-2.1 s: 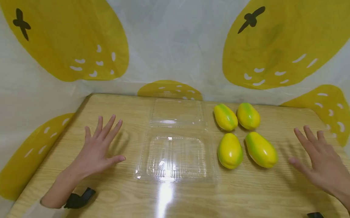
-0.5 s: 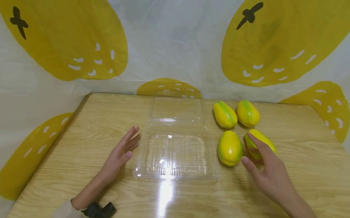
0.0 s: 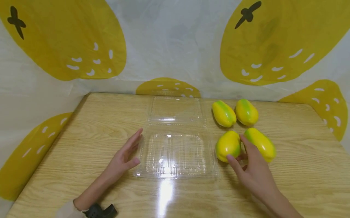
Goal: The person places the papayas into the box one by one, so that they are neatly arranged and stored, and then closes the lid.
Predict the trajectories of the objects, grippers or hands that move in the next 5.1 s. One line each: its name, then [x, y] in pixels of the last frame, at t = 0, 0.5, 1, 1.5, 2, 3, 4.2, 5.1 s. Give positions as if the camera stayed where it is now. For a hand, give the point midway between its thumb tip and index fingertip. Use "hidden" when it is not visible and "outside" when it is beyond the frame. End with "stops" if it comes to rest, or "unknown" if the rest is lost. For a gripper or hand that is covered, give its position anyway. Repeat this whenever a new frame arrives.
yellow-green papaya: [228, 147] [229, 147] [230, 149] [229, 149] [227, 149] [228, 149] [214, 129] [185, 122]
left hand: [144, 145] [145, 147] [144, 150] [145, 150] [145, 150] [145, 151] [144, 157] [145, 158]
right hand: [238, 145] [234, 144] [234, 145] [233, 147] [233, 148] [236, 150] [223, 134] [194, 126]

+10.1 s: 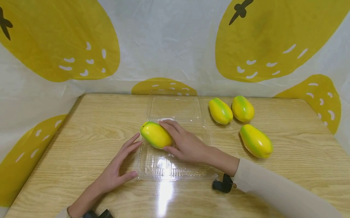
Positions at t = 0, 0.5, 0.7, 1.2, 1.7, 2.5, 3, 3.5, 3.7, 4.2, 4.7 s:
right hand: [164, 136] [167, 136] [170, 136] [195, 127] [224, 125] [262, 125] [274, 126] [268, 129] [266, 131] [265, 133] [264, 136]

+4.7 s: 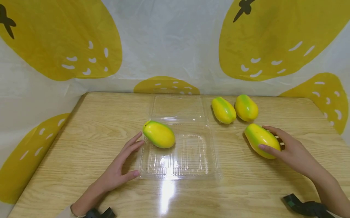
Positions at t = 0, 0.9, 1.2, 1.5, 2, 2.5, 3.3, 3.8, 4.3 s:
yellow-green papaya: [262, 141] [263, 139] [262, 137] [259, 136] [255, 130] [247, 125] [228, 118] [213, 117] [202, 120]
right hand: [268, 136] [269, 134] [270, 133] [267, 133] [263, 128] [256, 125] [236, 120] [220, 119] [208, 123]

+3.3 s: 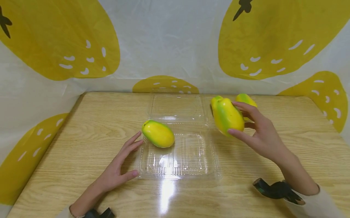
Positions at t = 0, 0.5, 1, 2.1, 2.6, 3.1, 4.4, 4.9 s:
yellow-green papaya: [228, 117] [213, 116] [201, 119] [191, 131] [189, 133] stops
right hand: [236, 119] [220, 119] [208, 122] [194, 135] [192, 138] stops

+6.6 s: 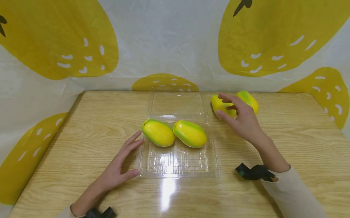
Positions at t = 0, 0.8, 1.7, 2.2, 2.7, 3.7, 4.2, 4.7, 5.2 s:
yellow-green papaya: [222, 106] [223, 107] [220, 107] [220, 107] [221, 108] [224, 100] [220, 99] [210, 101] [193, 113]
right hand: [222, 105] [229, 103] [226, 105] [226, 105] [227, 105] [231, 100] [229, 101] [219, 107] [204, 119]

